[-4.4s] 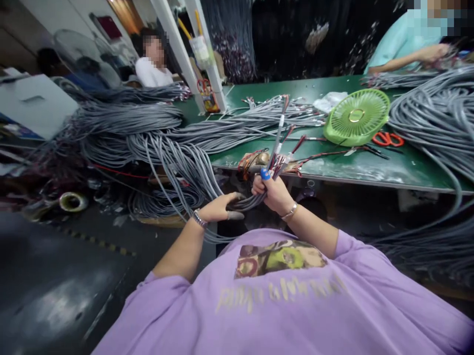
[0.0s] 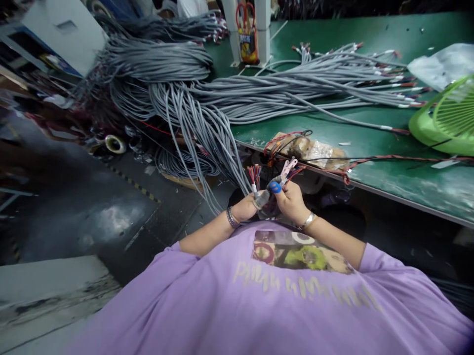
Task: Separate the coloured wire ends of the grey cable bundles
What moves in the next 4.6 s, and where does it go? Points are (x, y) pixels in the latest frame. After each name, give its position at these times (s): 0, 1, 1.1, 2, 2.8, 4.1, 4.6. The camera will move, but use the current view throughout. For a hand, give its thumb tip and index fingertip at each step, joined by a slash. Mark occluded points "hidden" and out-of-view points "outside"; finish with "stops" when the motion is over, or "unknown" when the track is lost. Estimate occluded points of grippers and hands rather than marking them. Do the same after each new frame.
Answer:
left hand: (270, 194)/(270, 203) (275, 192)/(270, 202) (279, 193)/(269, 204) (277, 184)/(267, 194) (279, 196)/(269, 204) (272, 189)/(266, 198) (272, 188)/(267, 196)
right hand: (270, 184)/(272, 192) (271, 192)/(276, 188) (272, 192)/(277, 187) (274, 191)/(281, 194) (271, 188)/(275, 190) (282, 180)/(281, 186) (273, 187)/(277, 190)

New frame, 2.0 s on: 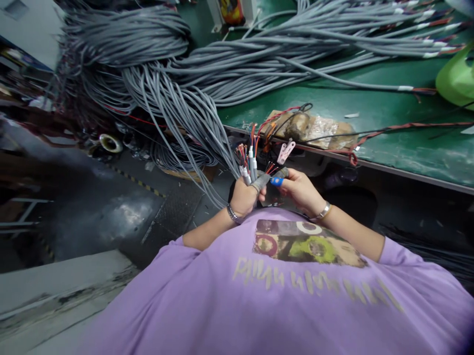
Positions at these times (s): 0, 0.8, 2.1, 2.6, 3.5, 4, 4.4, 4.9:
bunch of grey cables with coloured wire ends: (251, 177) (256, 181) (248, 180) (250, 180) (251, 178) (251, 178) (254, 174) (258, 168)
left hand: (273, 173)/(264, 183) (277, 185)/(267, 194) (268, 178)/(263, 188) (269, 178)/(264, 185) (271, 179)/(264, 186) (272, 182)/(262, 190) (275, 180)/(266, 184) (280, 172)/(271, 176)
right hand: (271, 180)/(279, 182) (266, 179)/(273, 179) (278, 167)/(279, 173) (269, 177)/(275, 178) (274, 171)/(282, 175) (278, 169)/(285, 174) (304, 139)/(287, 160) (299, 131)/(279, 150)

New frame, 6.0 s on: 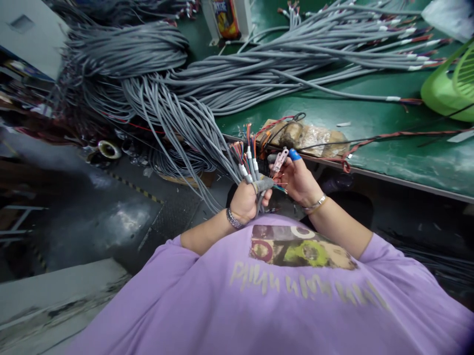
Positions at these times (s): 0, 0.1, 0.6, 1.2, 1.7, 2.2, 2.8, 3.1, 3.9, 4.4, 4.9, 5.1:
left hand: (274, 180)/(265, 186) (274, 179)/(266, 185) (275, 179)/(265, 186) (275, 182)/(267, 191) (270, 176)/(264, 183) (272, 177)/(267, 185) (270, 172)/(263, 179) (271, 173)/(264, 180) (275, 171)/(267, 179) (275, 169)/(266, 179) (273, 174)/(264, 183) (272, 174)/(265, 183)

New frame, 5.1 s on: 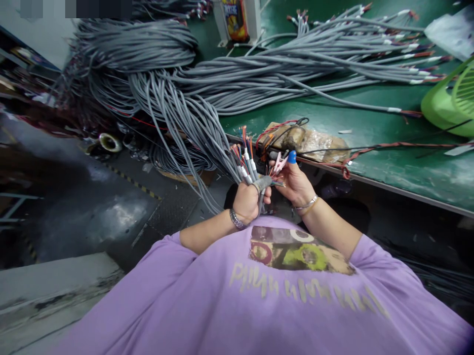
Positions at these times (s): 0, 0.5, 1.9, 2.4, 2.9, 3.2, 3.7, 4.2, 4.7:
bunch of grey cables with coloured wire ends: (251, 177) (246, 181) (256, 180) (251, 185) (258, 188) (251, 186) (255, 180) (257, 180) (257, 187)
left hand: (273, 176)/(265, 185) (266, 179)/(261, 187) (276, 177)/(270, 184) (267, 182)/(264, 190) (279, 192)/(268, 200) (272, 186)/(265, 194) (277, 177)/(269, 185) (280, 177)/(271, 187) (278, 189)/(271, 198)
right hand: (291, 147)/(276, 161) (292, 145)/(276, 160) (291, 146)/(279, 160) (289, 169)/(275, 178) (270, 185)/(273, 185) (275, 178)/(281, 183) (292, 152)/(286, 168) (297, 144)/(275, 162) (276, 185)/(275, 186)

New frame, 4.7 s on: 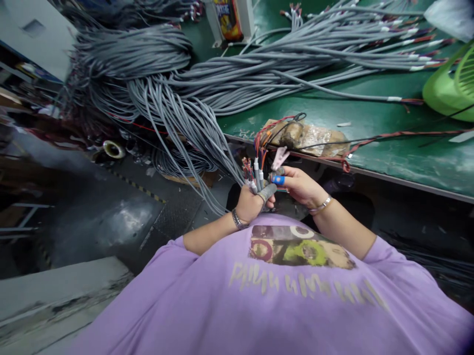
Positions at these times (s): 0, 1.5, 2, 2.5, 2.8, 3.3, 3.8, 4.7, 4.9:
bunch of grey cables with coloured wire ends: (257, 185) (252, 184) (247, 183) (248, 182) (255, 176) (256, 175) (253, 180) (255, 175) (256, 175)
left hand: (278, 186)/(271, 195) (272, 183)/(269, 192) (267, 180)/(265, 187) (270, 181)/(265, 186) (278, 178)/(269, 183) (279, 177)/(270, 184) (275, 182)/(269, 189) (278, 175)/(271, 183) (279, 174)/(271, 184)
right hand: (275, 182)/(275, 183) (269, 180)/(273, 182) (270, 180)/(274, 183) (294, 153)/(285, 170) (289, 149)/(278, 165) (293, 142)/(274, 156) (296, 141)/(272, 161) (290, 142)/(274, 158) (290, 141)/(274, 157)

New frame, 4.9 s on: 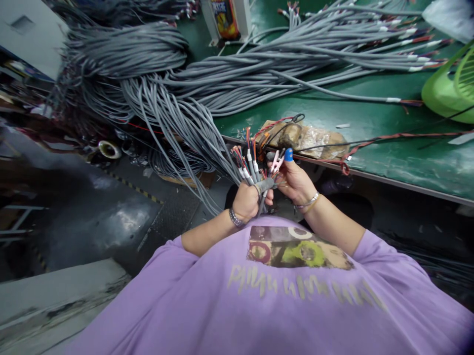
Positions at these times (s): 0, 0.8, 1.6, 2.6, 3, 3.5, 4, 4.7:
right hand: (288, 143)/(272, 159) (288, 143)/(273, 161) (281, 151)/(274, 161) (288, 145)/(274, 158) (292, 144)/(273, 160) (289, 145)/(271, 162) (285, 143)/(273, 156) (293, 145)/(273, 163)

